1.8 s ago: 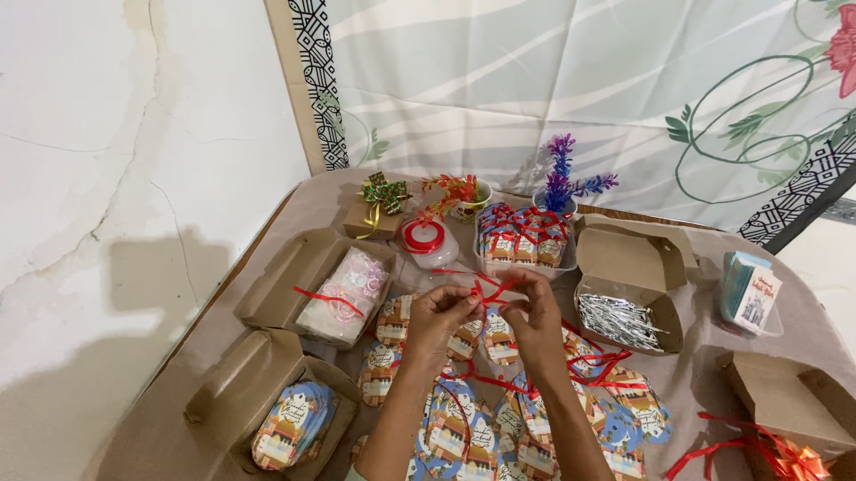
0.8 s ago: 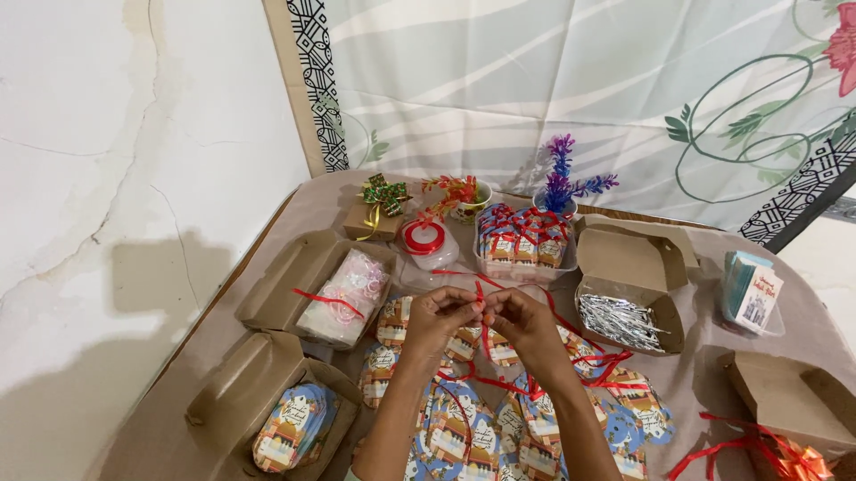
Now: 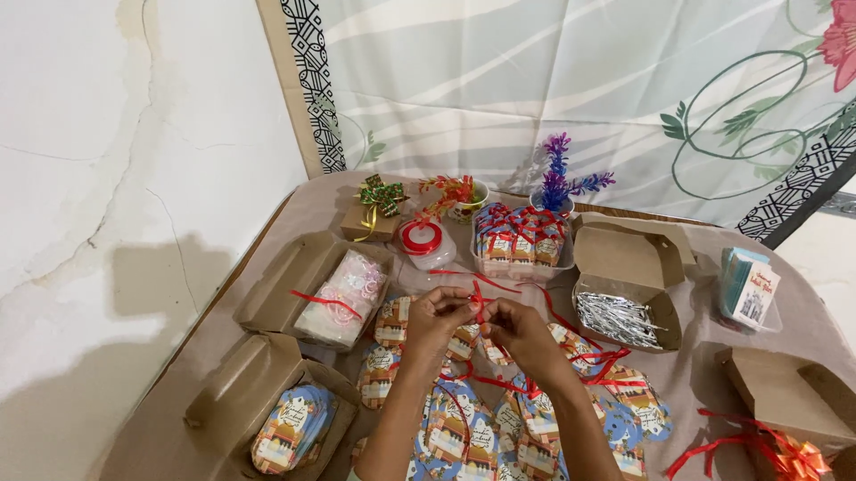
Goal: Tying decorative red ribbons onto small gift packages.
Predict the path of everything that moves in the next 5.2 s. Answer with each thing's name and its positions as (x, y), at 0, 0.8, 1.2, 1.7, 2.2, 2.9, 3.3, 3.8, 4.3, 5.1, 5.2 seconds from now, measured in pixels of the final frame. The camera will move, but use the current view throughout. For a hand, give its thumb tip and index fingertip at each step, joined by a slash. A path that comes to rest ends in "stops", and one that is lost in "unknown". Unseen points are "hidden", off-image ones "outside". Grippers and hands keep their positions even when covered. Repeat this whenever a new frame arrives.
left hand: (480, 305)/(469, 293) (481, 304)/(471, 290) (479, 300)/(469, 290) (481, 303)/(476, 295) (477, 307)/(469, 299) (476, 311)/(472, 305) (474, 318)/(472, 308) (482, 319)/(480, 307) (478, 319)/(477, 311) stops
right hand: (479, 332)/(477, 328) (491, 301)/(489, 303) (484, 301)/(484, 300) (490, 300)/(493, 302) (481, 308)/(478, 300) (477, 309)/(475, 308) (478, 314)/(479, 307) (480, 314)/(482, 300) (473, 318)/(475, 314) (480, 316)/(472, 315) (480, 317)/(473, 317)

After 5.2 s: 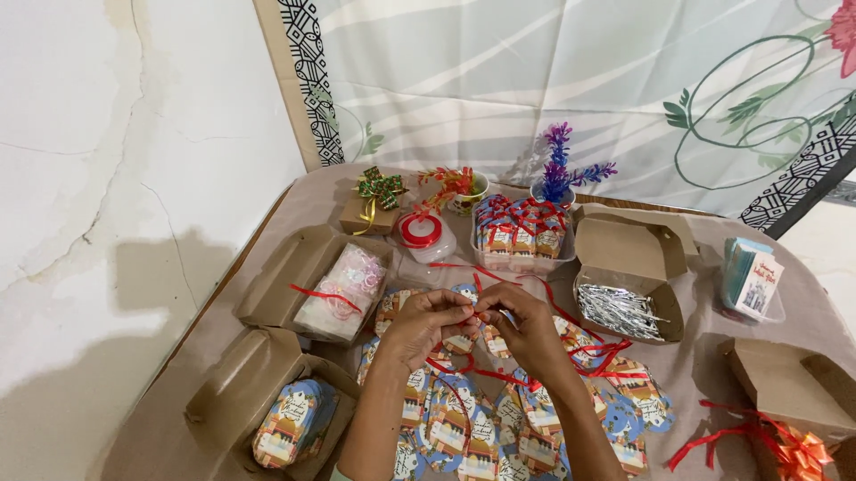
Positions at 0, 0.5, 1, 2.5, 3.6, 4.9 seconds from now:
left hand: (473, 311)/(473, 306) (485, 314)/(480, 302) (480, 311)/(481, 301) (476, 308)/(473, 300) (464, 315)/(466, 301) (467, 329)/(471, 332)
right hand: (482, 311)/(475, 311) (488, 312)/(484, 304) (486, 312)/(482, 303) (478, 310)/(472, 301) (493, 305)/(486, 297) (480, 330)/(478, 323)

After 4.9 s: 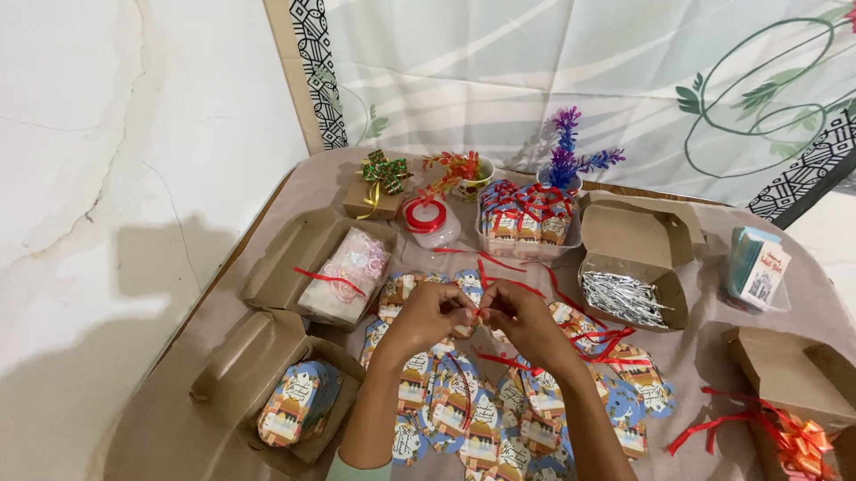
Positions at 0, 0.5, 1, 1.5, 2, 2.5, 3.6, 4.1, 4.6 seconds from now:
red ribbon: (477, 313) (486, 308) (491, 304) (492, 312) (497, 307) (504, 307) (494, 282) (495, 281) (487, 285)
left hand: (471, 314)/(475, 318) (462, 315)/(465, 313) (478, 297)/(489, 296) (479, 313)/(488, 325) (475, 280)/(480, 283) (451, 266)/(458, 262) (492, 283)/(484, 273) (495, 284)/(487, 273) (490, 289)/(479, 278)
right hand: (485, 315)/(482, 309) (513, 305)/(507, 296) (511, 306)/(505, 296) (508, 312)/(505, 308) (501, 320)/(500, 322) (501, 311)/(503, 316) (507, 282)/(504, 273) (500, 279)/(500, 271) (498, 286)/(499, 278)

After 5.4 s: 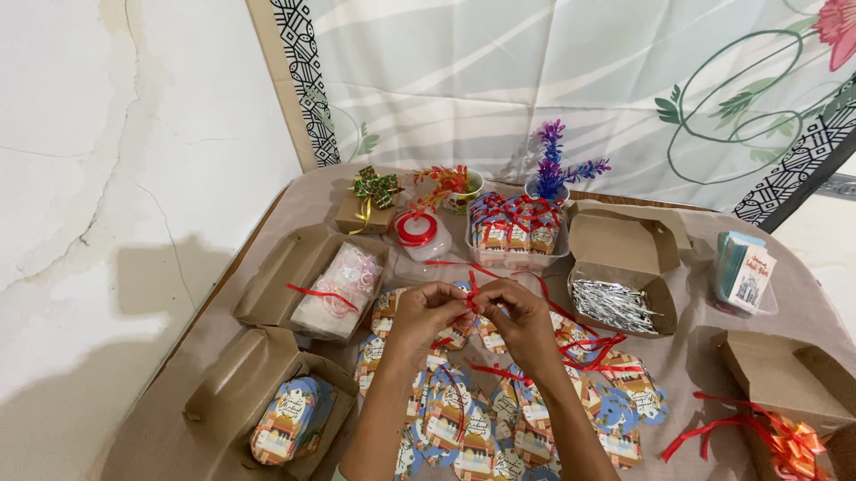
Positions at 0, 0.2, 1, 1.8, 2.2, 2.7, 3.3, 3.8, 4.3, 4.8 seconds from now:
red ribbon: (471, 302) (469, 306) (477, 315) (477, 311) (473, 306) (475, 306) (481, 305) (488, 312) (494, 308) (488, 297)
left hand: (472, 308)/(468, 299) (469, 313)/(470, 303) (482, 318)/(479, 308) (469, 307)/(466, 302) (474, 311)/(469, 300) (475, 312)/(476, 301) (472, 313)/(476, 302) (477, 314)/(483, 303) (484, 314)/(489, 302) (484, 298)/(481, 289)
right hand: (476, 304)/(473, 303) (475, 303)/(471, 304) (473, 314)/(476, 307) (480, 307)/(472, 306) (476, 307)/(475, 299) (482, 304)/(481, 301) (483, 301)/(479, 296) (486, 308)/(487, 294) (494, 302)/(503, 291) (497, 300)/(508, 292)

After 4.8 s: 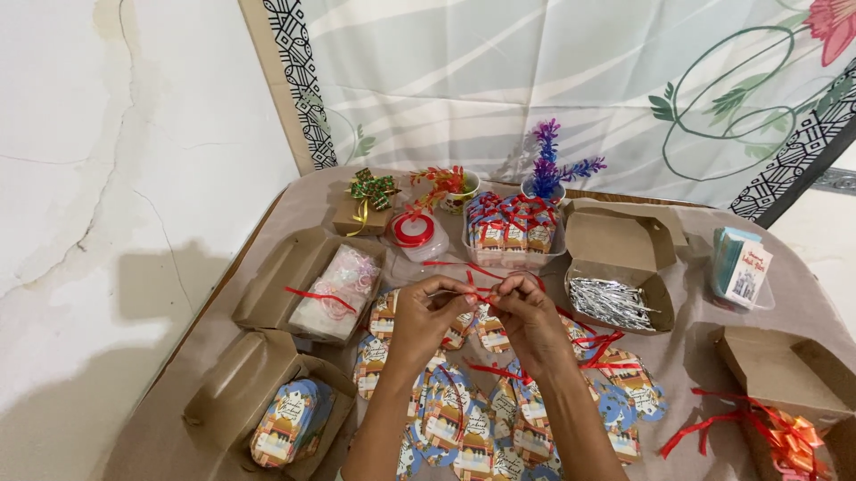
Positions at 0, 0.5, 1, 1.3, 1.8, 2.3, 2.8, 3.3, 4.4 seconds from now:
red ribbon: (483, 297) (478, 292) (479, 294) (477, 305) (475, 302) (467, 297) (462, 295) (466, 290) (469, 297)
silver twist tie: hidden hidden hidden (521, 294) (507, 299) (492, 305) hidden hidden hidden
left hand: (478, 297)/(475, 289) (468, 290)/(464, 286) (466, 291)/(461, 289) (479, 319)/(464, 273) (489, 319)/(474, 273) (483, 311)/(466, 267) (474, 306)/(452, 270) (474, 303)/(455, 275) (472, 308)/(456, 279)
right hand: (492, 299)/(503, 291) (492, 299)/(508, 293) (493, 305)/(513, 296) (495, 303)/(508, 290) (482, 308)/(495, 293) (483, 319)/(490, 299) (475, 314)/(485, 300) (473, 306)/(474, 307) (482, 304)/(478, 297)

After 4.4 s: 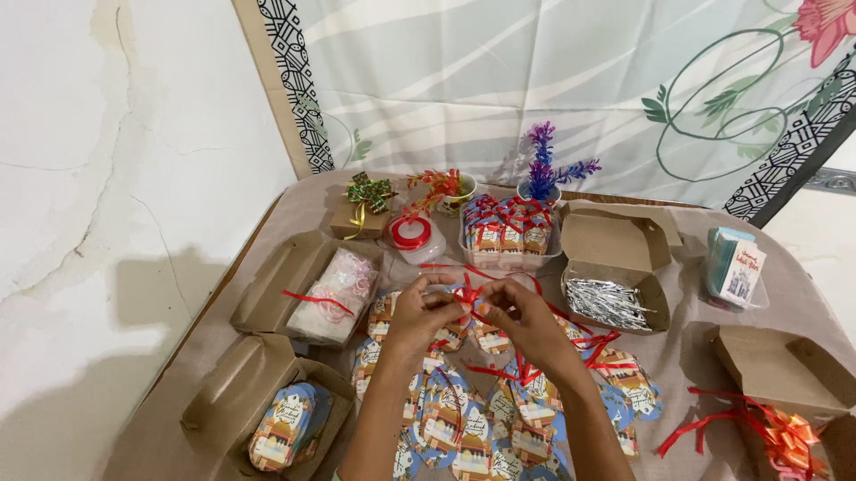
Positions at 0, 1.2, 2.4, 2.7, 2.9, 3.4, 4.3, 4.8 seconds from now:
red ribbon: (467, 299) (472, 303) (478, 299) (478, 300) (480, 301) (496, 293) (472, 299) (463, 309)
right hand: (480, 306)/(476, 299) (470, 317)/(477, 308) (480, 307)/(481, 312) (481, 305)/(484, 315) (479, 307)/(479, 314) (491, 294)/(490, 306) (474, 314)/(475, 300) (491, 312)/(493, 295)

